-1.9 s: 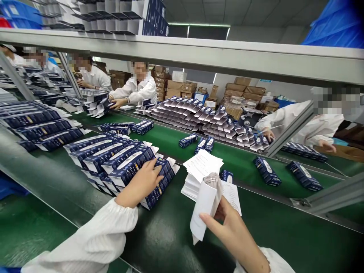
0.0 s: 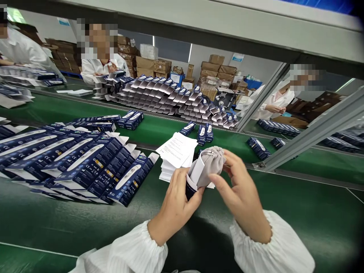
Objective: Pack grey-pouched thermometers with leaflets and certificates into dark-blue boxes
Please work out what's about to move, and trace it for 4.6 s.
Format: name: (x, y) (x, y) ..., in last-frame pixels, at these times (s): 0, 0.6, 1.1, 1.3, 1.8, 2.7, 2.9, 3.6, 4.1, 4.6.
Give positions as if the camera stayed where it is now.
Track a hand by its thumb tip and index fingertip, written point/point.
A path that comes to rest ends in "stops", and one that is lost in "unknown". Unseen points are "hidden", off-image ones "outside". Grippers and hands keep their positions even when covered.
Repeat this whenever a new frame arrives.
grey drawstring thermometer pouch: (209, 165) (196, 185) hidden hidden hidden hidden hidden hidden hidden hidden
dark-blue thermometer box: (191, 189) (192, 187) (190, 182) (190, 183) (191, 188) (192, 193) (199, 195) (224, 148) (224, 129) (224, 129)
dark-blue thermometer box: hidden hidden hidden hidden (137, 128) (137, 128) (137, 128) (137, 128) (166, 129) (168, 126)
dark-blue thermometer box: hidden hidden hidden hidden (139, 137) (139, 137) (139, 137) (159, 137) (165, 137) (168, 133)
left hand: (201, 189)/(198, 171) (193, 196)/(187, 172) (191, 190)/(190, 171) (189, 190)/(193, 176) (185, 199)/(193, 186) (188, 202)/(185, 173) (191, 205)/(187, 172) (163, 134)/(161, 123) (163, 138)/(164, 124) (165, 133)/(162, 122)
right hand: (213, 176)/(216, 155) (213, 181)/(204, 170) (197, 186)/(193, 173) (197, 188)/(192, 175) (199, 197)/(194, 180) (202, 204)/(194, 198) (194, 208)/(193, 196) (230, 147)/(230, 150) (221, 157)/(222, 154) (220, 157)/(220, 155)

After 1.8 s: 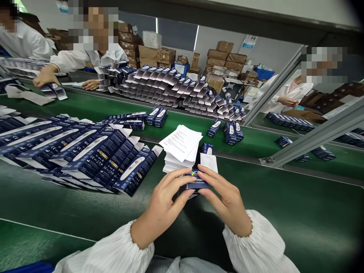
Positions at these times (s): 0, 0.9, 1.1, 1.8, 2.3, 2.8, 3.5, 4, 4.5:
dark-blue thermometer box: (194, 183) (195, 188) (204, 192) (232, 140) (284, 137) stops
dark-blue thermometer box: (126, 118) (126, 118) (126, 118) (126, 118) (169, 121) (170, 119) (148, 141) (106, 185) hidden
dark-blue thermometer box: (129, 125) (129, 125) (129, 125) (159, 129) (168, 130) (171, 126) (151, 151) (114, 199) hidden
left hand: (187, 192)/(196, 180) (191, 195)/(188, 166) (194, 198)/(190, 166) (164, 125)/(163, 115) (166, 131)/(167, 116) (167, 126)/(165, 114) unknown
right hand: (202, 191)/(197, 173) (205, 198)/(197, 191) (196, 202)/(196, 190) (235, 140)/(235, 144) (225, 151)/(226, 148) (224, 151)/(224, 149) (167, 166)/(186, 103) (127, 191)/(90, 182) unknown

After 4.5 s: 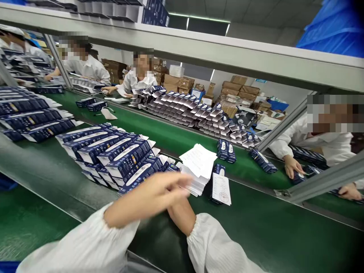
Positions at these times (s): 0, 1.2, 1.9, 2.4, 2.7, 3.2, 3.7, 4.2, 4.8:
white instruction leaflet: (198, 161) (214, 164) (208, 232) (213, 230) (213, 229) (208, 222) (209, 223) (211, 220) (211, 219)
red-stamped certificate: (221, 189) (221, 189) (222, 185) (223, 185) (215, 202) (210, 214) (214, 217) (214, 214) (215, 214)
left hand: (189, 194)/(198, 183) (218, 163)/(213, 167) (210, 210)/(212, 213) (212, 208)/(215, 210) (209, 200)/(214, 203) (206, 203)/(212, 202) (208, 202)/(216, 203) (213, 202)/(218, 201) (214, 205)/(219, 204)

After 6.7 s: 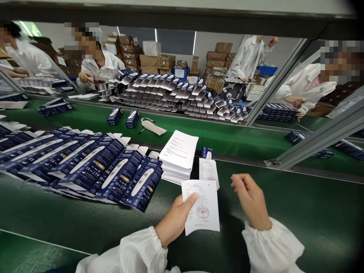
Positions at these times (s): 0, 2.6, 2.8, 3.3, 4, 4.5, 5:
dark-blue thermometer box: (142, 184) (142, 184) (142, 184) (142, 184) (142, 184) (142, 184) (149, 179)
grey drawstring thermometer pouch: (153, 127) (198, 117) (232, 115) hidden (198, 196) (184, 199) (184, 191)
white instruction leaflet: (199, 208) hidden (227, 207) (224, 201) (188, 185) (180, 193) (185, 205)
red-stamped certificate: (201, 203) hidden (223, 205) (222, 199) hidden hidden hidden
right hand: (231, 178)/(230, 182) (217, 130)/(216, 123) (249, 138)/(242, 130) (257, 191)/(244, 173) (197, 199)/(205, 175) (193, 210)/(199, 181) (186, 207)/(187, 189)

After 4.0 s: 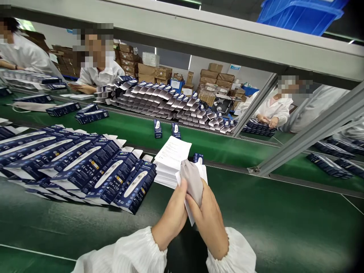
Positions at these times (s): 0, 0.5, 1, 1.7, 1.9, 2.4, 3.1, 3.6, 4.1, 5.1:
dark-blue thermometer box: (135, 187) (135, 187) (142, 182) (165, 200) (178, 200) (186, 204) (188, 206) (190, 194) (185, 189) (190, 192)
grey drawstring thermometer pouch: (193, 184) (184, 188) (187, 184) (192, 178) (201, 177) (213, 173) (220, 178) (232, 150) (205, 167) hidden
white instruction leaflet: (182, 184) (174, 192) (178, 203) (182, 194) (193, 190) (206, 192) (214, 199) (214, 164) (192, 174) hidden
left hand: (188, 180)/(193, 172) (187, 191)/(180, 172) (150, 178)/(150, 168) (161, 207)/(156, 192) (179, 201)/(172, 195) (186, 194)/(190, 178) (191, 203)/(190, 182) (195, 201)/(189, 180) (195, 190)/(193, 173) (184, 192)/(185, 176)
right hand: (190, 197)/(197, 176) (186, 207)/(192, 181) (179, 204)/(180, 189) (183, 198)/(186, 181) (194, 196)/(195, 180) (208, 192)/(204, 175) (218, 199)/(212, 182) (211, 169)/(217, 157) (205, 179)/(207, 161) (197, 191)/(196, 176)

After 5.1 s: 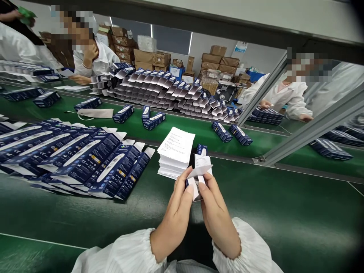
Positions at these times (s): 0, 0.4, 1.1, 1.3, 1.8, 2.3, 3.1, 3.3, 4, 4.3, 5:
dark-blue thermometer box: (195, 186) (193, 187) (191, 189) (194, 189) (192, 192) (235, 155) (250, 133) stops
white instruction leaflet: (176, 144) (176, 144) (176, 144) (176, 144) (176, 144) (176, 144) (184, 145) (189, 140) (176, 214) (193, 210) (200, 208)
red-stamped certificate: (203, 162) (203, 162) (203, 162) (203, 162) (203, 162) (203, 162) (203, 162) (203, 162) (204, 165) (205, 166) (205, 189)
left hand: (189, 186)/(189, 169) (189, 187)/(191, 171) (183, 203)/(193, 187) (186, 200)/(192, 191) (188, 202)/(186, 181) (188, 168)/(191, 152) (189, 141)/(187, 141) (189, 135)/(187, 141) (173, 196)/(175, 192) (190, 192)/(194, 194) (197, 187)/(203, 187)
right hand: (203, 184)/(200, 168) (200, 186)/(195, 174) (199, 202)/(194, 181) (199, 199)/(196, 186) (202, 202)/(199, 196) (255, 155)/(251, 149) (210, 174)/(208, 165) (203, 182)/(202, 175) (204, 182)/(204, 178) (207, 169)/(206, 175) (202, 204)/(201, 209)

